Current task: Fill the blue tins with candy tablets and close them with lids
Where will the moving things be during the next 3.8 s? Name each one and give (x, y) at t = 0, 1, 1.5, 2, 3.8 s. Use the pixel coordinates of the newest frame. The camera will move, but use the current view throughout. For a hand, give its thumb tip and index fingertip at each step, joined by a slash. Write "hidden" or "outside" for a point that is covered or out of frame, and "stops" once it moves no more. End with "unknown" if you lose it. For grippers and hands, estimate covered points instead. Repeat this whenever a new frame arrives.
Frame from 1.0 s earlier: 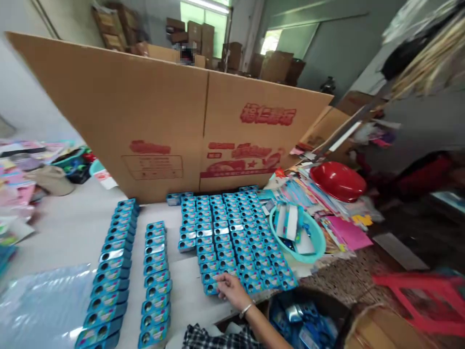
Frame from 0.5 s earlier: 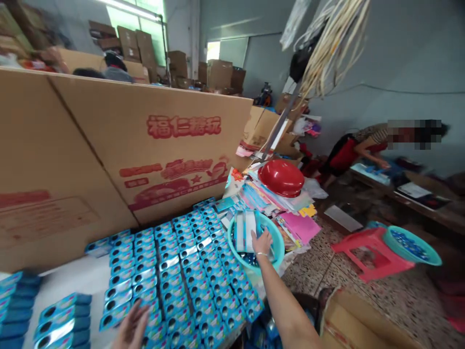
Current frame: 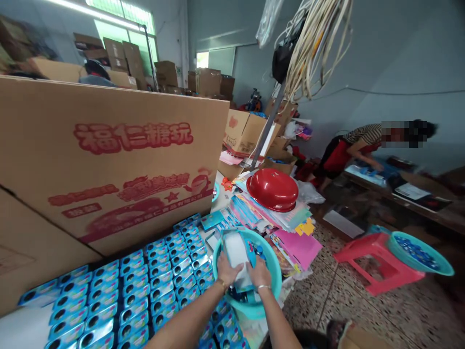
stack of flat blue cartons: (237, 258) hidden hidden (220, 214) (218, 219)

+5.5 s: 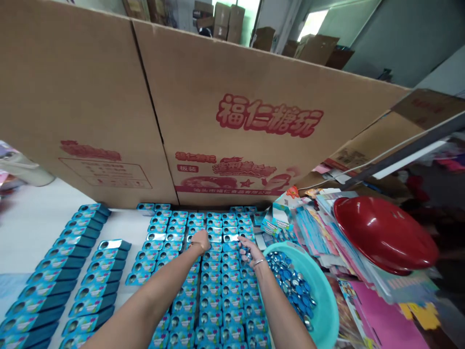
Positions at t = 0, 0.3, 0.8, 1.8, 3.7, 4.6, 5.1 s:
handful of blue and silver discs: (246, 255) (240, 248) (237, 249) hidden hidden hidden hidden
left hand: (208, 247)/(208, 242) (208, 249)/(205, 242) (210, 248)/(208, 240) (209, 239)/(208, 237) (210, 231)/(212, 232) (206, 228)/(205, 231) (209, 227)/(207, 226)

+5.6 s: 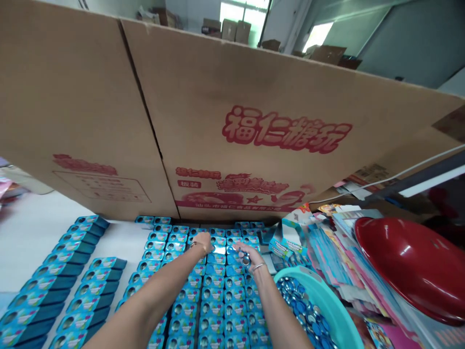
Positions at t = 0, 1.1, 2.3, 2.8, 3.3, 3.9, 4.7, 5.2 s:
handful of blue and silver discs: hidden hidden (198, 255) (200, 266) hidden hidden hidden (198, 280)
handful of blue and silver discs: (244, 257) hidden (256, 259) (242, 273) (242, 251) hidden hidden (256, 282)
left hand: (214, 246)/(210, 243) (208, 239)/(207, 236) (202, 241)/(204, 246) (198, 259)/(202, 256) (209, 230)/(210, 227) (212, 232)/(209, 230) (215, 230)/(212, 229) (199, 274)/(202, 269)
right hand: (240, 245)/(239, 241) (231, 242)/(234, 237) (252, 237)/(250, 246) (239, 252)/(237, 254) (239, 236)/(236, 237) (232, 238)/(233, 238) (228, 232)/(230, 228) (252, 262)/(252, 263)

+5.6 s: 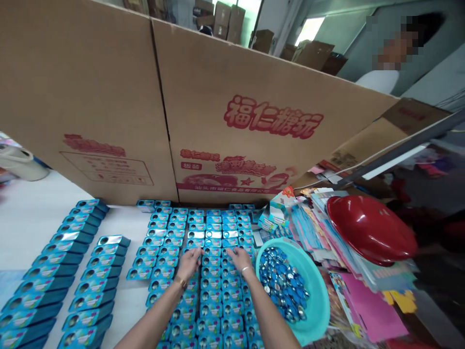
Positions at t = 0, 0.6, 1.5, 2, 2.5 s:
handful of blue and silver discs: hidden hidden hidden (230, 275) (231, 285)
left hand: (201, 246)/(205, 255) (205, 252)/(205, 244) (206, 250)/(205, 245) (214, 257)/(222, 265) (215, 283)/(219, 281)

